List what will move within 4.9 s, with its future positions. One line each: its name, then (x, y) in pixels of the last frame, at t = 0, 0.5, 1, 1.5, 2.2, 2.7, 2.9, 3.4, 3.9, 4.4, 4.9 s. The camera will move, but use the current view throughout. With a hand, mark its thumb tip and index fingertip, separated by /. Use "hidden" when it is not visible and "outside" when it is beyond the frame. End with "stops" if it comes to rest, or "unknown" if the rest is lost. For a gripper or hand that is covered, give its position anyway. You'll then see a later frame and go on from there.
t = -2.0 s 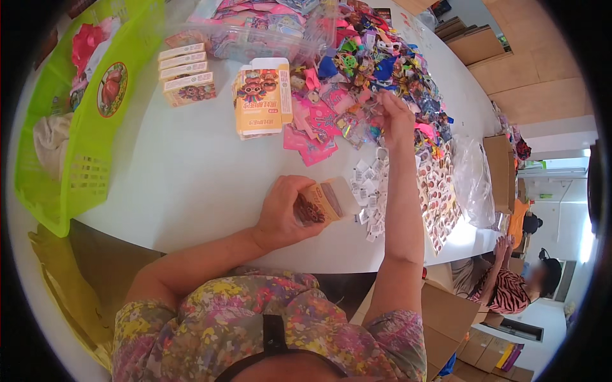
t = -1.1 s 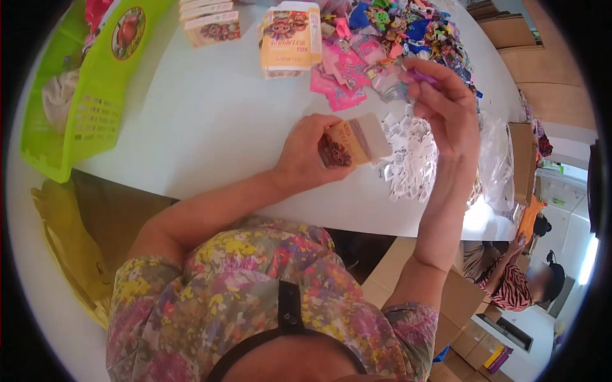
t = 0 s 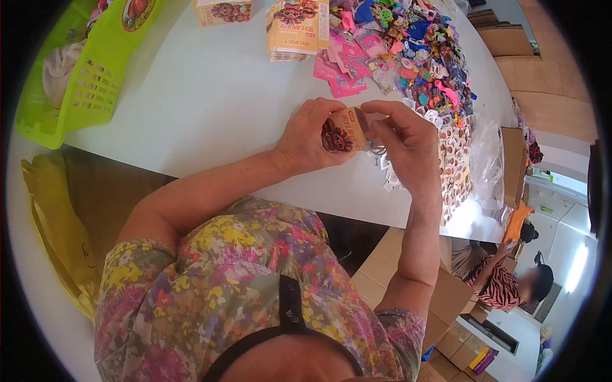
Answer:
yellow doll-print carton: (343, 131) (345, 130) (345, 128) (347, 127) (355, 132) (309, 180) (300, 187) (298, 183) (297, 194) (219, 43) (228, 19)
left hand: (345, 148)/(342, 108) (346, 150)/(342, 106) (348, 150)/(341, 106) (347, 149)/(342, 105) (347, 154)/(344, 109) (305, 190)/(310, 157) (300, 184)/(302, 161) (301, 160)/(299, 154) (296, 185)/(290, 176) (207, 53)/(201, 43) (213, 33)/(194, 20)
right hand: (380, 123)/(369, 102) (393, 103)/(391, 85) (373, 131)/(378, 114) (375, 130)/(379, 123) (366, 140)/(378, 124) (335, 180)/(348, 156) (326, 182)/(333, 166) (330, 167)/(327, 162) (321, 188)/(320, 180) (312, 169)/(326, 137) (323, 42)/(328, 48)

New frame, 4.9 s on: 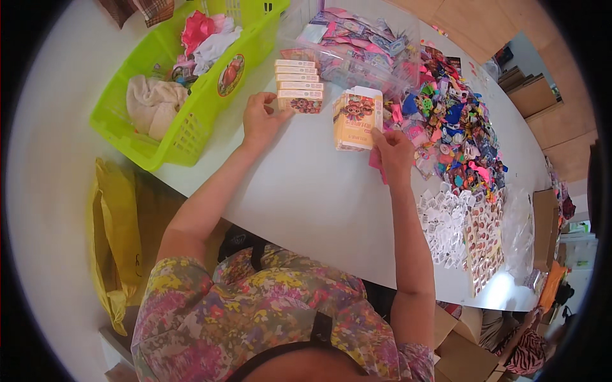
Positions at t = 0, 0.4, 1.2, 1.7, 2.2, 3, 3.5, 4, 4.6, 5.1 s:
yellow doll-print carton: (359, 118) (376, 122) (369, 242) (355, 252) (351, 252) (352, 255) (363, 235) (379, 220) (386, 220) (376, 225)
left hand: (287, 113)/(272, 97) (284, 133)/(271, 113) (374, 242)/(375, 226) (354, 249)/(362, 216) (360, 227)/(360, 222) (357, 234)/(360, 234) (367, 258)/(383, 209) (376, 240)/(388, 201) (379, 238)/(388, 203) (370, 237)/(380, 207)
right hand: (375, 131)/(380, 137) (396, 135)/(390, 143) (383, 234)/(380, 235) (369, 250)/(384, 236) (377, 234)/(376, 227) (375, 244)/(372, 239) (383, 237)/(378, 233) (441, 234)/(444, 233) (459, 238)/(452, 239) (403, 230)/(402, 225)

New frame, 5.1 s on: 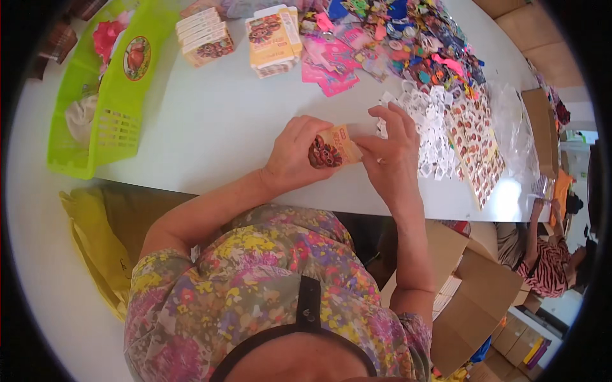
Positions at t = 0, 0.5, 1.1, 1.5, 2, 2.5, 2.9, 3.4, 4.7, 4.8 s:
yellow doll-print carton: (333, 148) (325, 132) (328, 132) (327, 133) (328, 133) (328, 133) (322, 123) (322, 126) (323, 121) (321, 119)
small trinket in clear bag: hidden hidden hidden hidden (316, 27) (352, 42) (367, 95) hidden hidden hidden
pink printed card: hidden (332, 72) (332, 72) (332, 72) (332, 72) (332, 72) (332, 72) (332, 72) (343, 67) (366, 62)
left hand: (332, 164)/(330, 125) (335, 151)/(315, 111) (336, 153)/(319, 111) (336, 155)/(320, 109) (338, 156)/(321, 109) (337, 154)/(320, 110) (333, 145)/(313, 107) (329, 141)/(313, 101) stops
right hand: (368, 146)/(364, 140) (367, 79)/(359, 67) (345, 56)/(345, 49) (342, 36)/(346, 31) (320, 29)/(321, 20) (345, 47)/(349, 38) (362, 97)/(353, 83) (349, 115)/(334, 100) (364, 63)/(362, 63) (376, 60)/(373, 57)

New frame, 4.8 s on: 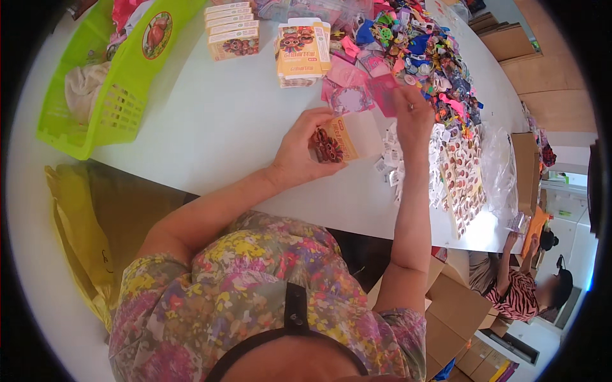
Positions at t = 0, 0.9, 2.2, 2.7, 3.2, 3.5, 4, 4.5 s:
yellow doll-print carton: (333, 140) (334, 144) (323, 153) (324, 152) (324, 154) (326, 158) (334, 156) (336, 167)
pink printed card: (384, 95) (375, 159) (340, 151) (339, 149) (338, 149) (341, 154) (348, 155) (348, 167)
bright pink plastic toy: (452, 105) (452, 105) (452, 105) (452, 105) (441, 100) (458, 97) (374, 133) (364, 144)
left hand: (340, 163)/(332, 120) (333, 159)/(330, 120) (322, 172)/(324, 129) (325, 175)/(323, 122) (324, 179)/(324, 126) (324, 180)/(324, 128) (334, 175)/(334, 129) (334, 181)/(336, 138)
right hand: (392, 92)/(389, 89) (394, 160)/(393, 156) (413, 162)/(416, 155) (456, 159)/(462, 155) (448, 104)/(453, 104) (458, 100)/(456, 101) (382, 134)/(384, 130) (374, 146)/(376, 138)

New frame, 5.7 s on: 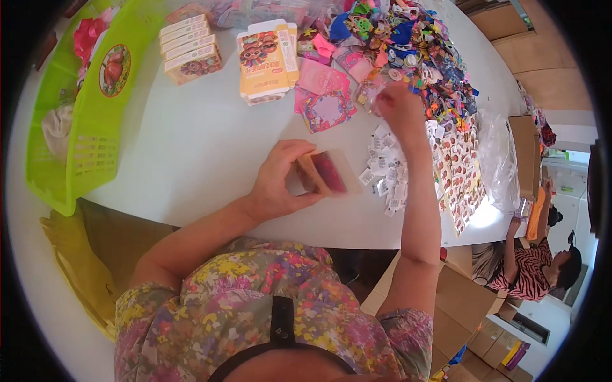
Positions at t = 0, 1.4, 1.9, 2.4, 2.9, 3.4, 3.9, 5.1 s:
yellow doll-print carton: (320, 173) (320, 160) (321, 157) (320, 205) (302, 221) (301, 225) (303, 226) (203, 70)
pink printed card: (330, 172) hidden (333, 147) (329, 185) (312, 200) hidden hidden hidden
left hand: (318, 192)/(311, 146) (327, 176)/(315, 138) (325, 178)/(309, 135) (306, 206)/(308, 171) (298, 221)/(301, 196) (301, 208)/(301, 200) (304, 202)/(303, 199) (186, 82)/(182, 73)
right hand: (382, 100)/(383, 92) (334, 169)/(333, 144) (349, 171)/(379, 151) (339, 198)/(353, 179) (316, 211)/(314, 204) (328, 205)/(326, 196) (326, 209)/(324, 204) (317, 201)/(317, 180)

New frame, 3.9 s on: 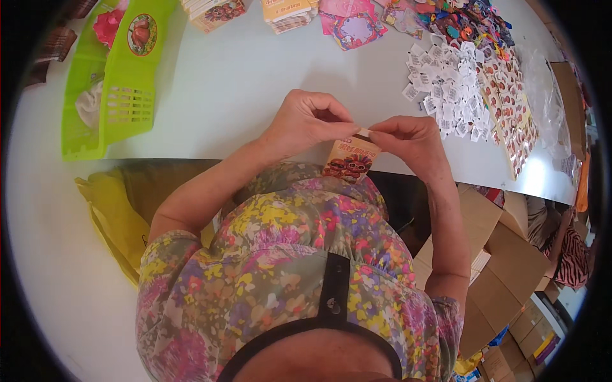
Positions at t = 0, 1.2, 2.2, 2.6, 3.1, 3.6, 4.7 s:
yellow doll-print carton: (351, 158) (213, 24) (219, 18) stops
yellow doll-print carton: (289, 8) (289, 8) (289, 8) outside (324, 98) (348, 135) (346, 173)
left hand: (349, 130)/(347, 126) (204, 38)/(200, 33) (226, 60)/(213, 55) (264, 63)/(259, 47) (349, 113)/(359, 74) (351, 134)/(350, 110) (351, 133)/(350, 127)
right hand: (374, 139)/(371, 134) (363, 133)/(360, 108) (311, 2)/(329, 10) outside/(334, 11) (380, 99)/(379, 91) (371, 122)/(364, 120) (376, 145)/(370, 142)

